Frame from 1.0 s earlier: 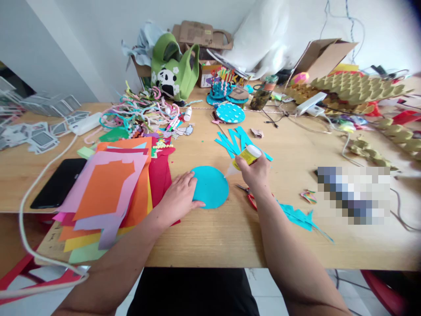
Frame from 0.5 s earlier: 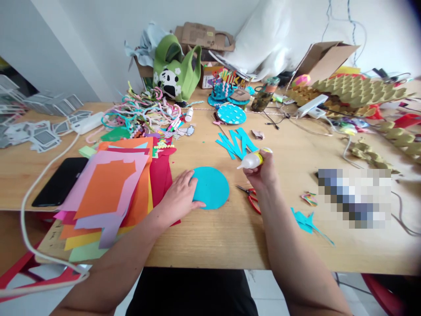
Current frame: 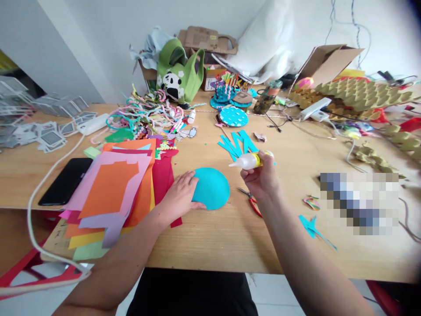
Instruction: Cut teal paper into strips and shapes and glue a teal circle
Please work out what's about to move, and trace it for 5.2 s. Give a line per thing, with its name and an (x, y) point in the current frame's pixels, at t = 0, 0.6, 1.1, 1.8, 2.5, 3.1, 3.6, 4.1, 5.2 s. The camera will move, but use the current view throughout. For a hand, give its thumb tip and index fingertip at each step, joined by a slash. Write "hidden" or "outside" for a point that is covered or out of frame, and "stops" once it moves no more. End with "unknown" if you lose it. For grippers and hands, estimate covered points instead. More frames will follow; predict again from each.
white glue bottle with yellow label: (251, 161) (239, 174) (231, 178) (228, 179) (228, 178) (234, 175) (235, 176) (231, 177) (246, 174)
right hand: (258, 151)/(256, 156) (234, 169)/(237, 173) (220, 177)/(230, 176) (216, 179)/(229, 178) (216, 179)/(228, 178) (225, 172)/(231, 175) (227, 171)/(232, 175) (219, 176)/(230, 176) (240, 168)/(243, 175)

